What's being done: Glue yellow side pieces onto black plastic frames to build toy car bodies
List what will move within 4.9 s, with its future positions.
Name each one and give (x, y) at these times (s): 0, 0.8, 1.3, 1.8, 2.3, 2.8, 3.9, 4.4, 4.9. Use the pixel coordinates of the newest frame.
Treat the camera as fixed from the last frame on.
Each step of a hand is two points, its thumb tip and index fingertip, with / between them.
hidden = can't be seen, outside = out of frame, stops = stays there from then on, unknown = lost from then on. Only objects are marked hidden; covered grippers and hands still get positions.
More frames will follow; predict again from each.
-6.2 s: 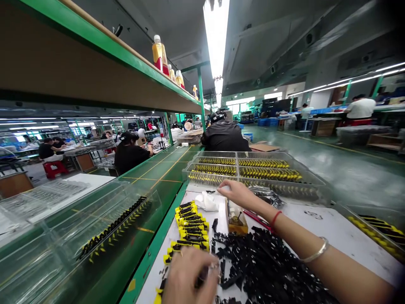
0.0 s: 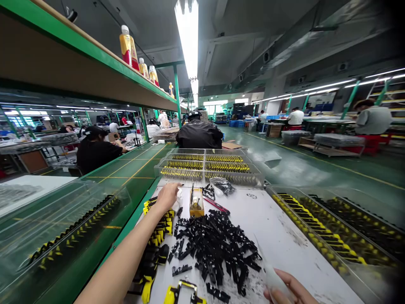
white glue bottle with needle tip: hidden hidden outside (229, 296) outside outside hidden hidden outside
yellow and black toy car body: (185, 294) (185, 294) (188, 303) outside outside (199, 294) outside outside outside
small black plastic piece: (218, 293) (218, 293) (218, 293) (218, 293) (230, 297) outside outside outside outside
left hand: (180, 190)/(181, 187) outside outside/(172, 282) outside outside/(159, 285) outside outside unknown

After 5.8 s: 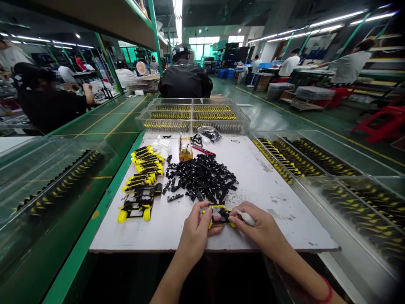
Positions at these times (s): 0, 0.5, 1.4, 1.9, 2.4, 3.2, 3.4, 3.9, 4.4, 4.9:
white glue bottle with needle tip: (247, 219) (235, 224) (231, 216) (231, 217) (232, 216) (246, 214) (247, 214) (245, 211) stops
small black plastic piece: (224, 215) (219, 219) hidden hidden hidden (224, 221) stops
left hand: (211, 208)/(211, 205) (211, 208)/(212, 205) (213, 207)/(214, 206) (214, 209)/(215, 207) (222, 214)/(213, 206) (218, 219)/(211, 207) (220, 223)/(212, 209) (220, 221)/(211, 207) (217, 214)/(211, 206) (219, 216)/(212, 205)
right hand: (232, 216)/(231, 216) (236, 224)/(229, 222) (234, 218)/(232, 218) (235, 218)/(232, 219) (232, 219)/(229, 219) (232, 222)/(228, 213) (232, 225)/(231, 217) (230, 218)/(232, 220) (229, 216)/(225, 215) (230, 221)/(228, 217)

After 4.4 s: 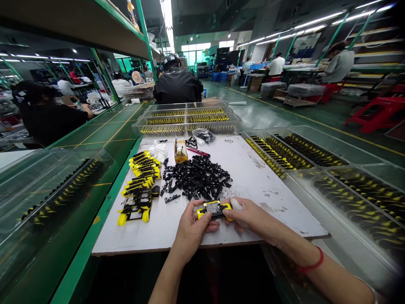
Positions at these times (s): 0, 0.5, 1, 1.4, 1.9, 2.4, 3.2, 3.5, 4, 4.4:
white glue bottle with needle tip: (236, 205) (235, 205) (236, 207) (238, 207) (243, 208) (240, 208) (226, 195) (218, 193) (210, 187) (203, 186)
yellow and black toy car body: (213, 209) (214, 210) (214, 212) (215, 213) (220, 217) (219, 213) (216, 213) (215, 213) (211, 210) (205, 210)
left hand: (211, 210)/(206, 203) (212, 211)/(207, 202) (213, 213)/(206, 203) (212, 211)/(203, 202) (207, 208)/(208, 202) (218, 226)/(229, 213) (215, 220)/(213, 209) (217, 216)/(211, 203) (210, 229)/(201, 196) (203, 222)/(198, 201)
right hand: (221, 211)/(220, 211) (223, 216)/(222, 212) (224, 217)/(223, 212) (225, 213)/(221, 208) (228, 216)/(226, 209) (225, 216)/(225, 206) (214, 195)/(216, 202) (213, 194)/(215, 200) (206, 191)/(212, 196) (197, 188)/(207, 193)

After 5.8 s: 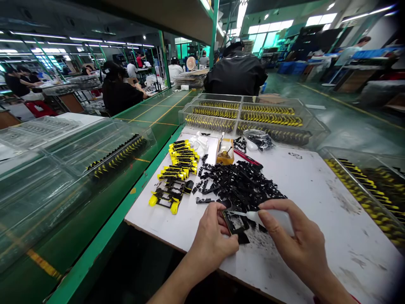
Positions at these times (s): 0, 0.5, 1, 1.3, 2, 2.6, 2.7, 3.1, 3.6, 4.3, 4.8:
right hand: (262, 212)/(262, 208) (257, 211)/(257, 208) (257, 212)/(256, 208) (257, 212)/(257, 209) (256, 211)/(256, 208) (266, 210)/(265, 209) (267, 209)/(267, 209) (264, 214)/(265, 214) (260, 215)/(261, 215) (263, 215)/(263, 215) (260, 216)/(260, 216)

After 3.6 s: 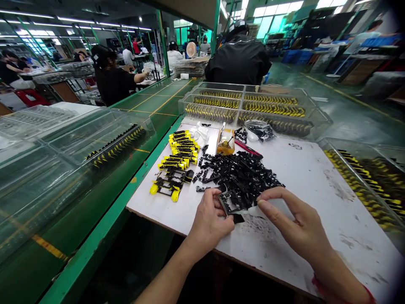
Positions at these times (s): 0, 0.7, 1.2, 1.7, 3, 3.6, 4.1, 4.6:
white glue bottle with needle tip: (273, 210) (274, 210) (272, 211) hidden (299, 163) (272, 180) (283, 185) (275, 188)
thin black plastic strip: hidden hidden hidden hidden (250, 169) (235, 188) (244, 198) (242, 200)

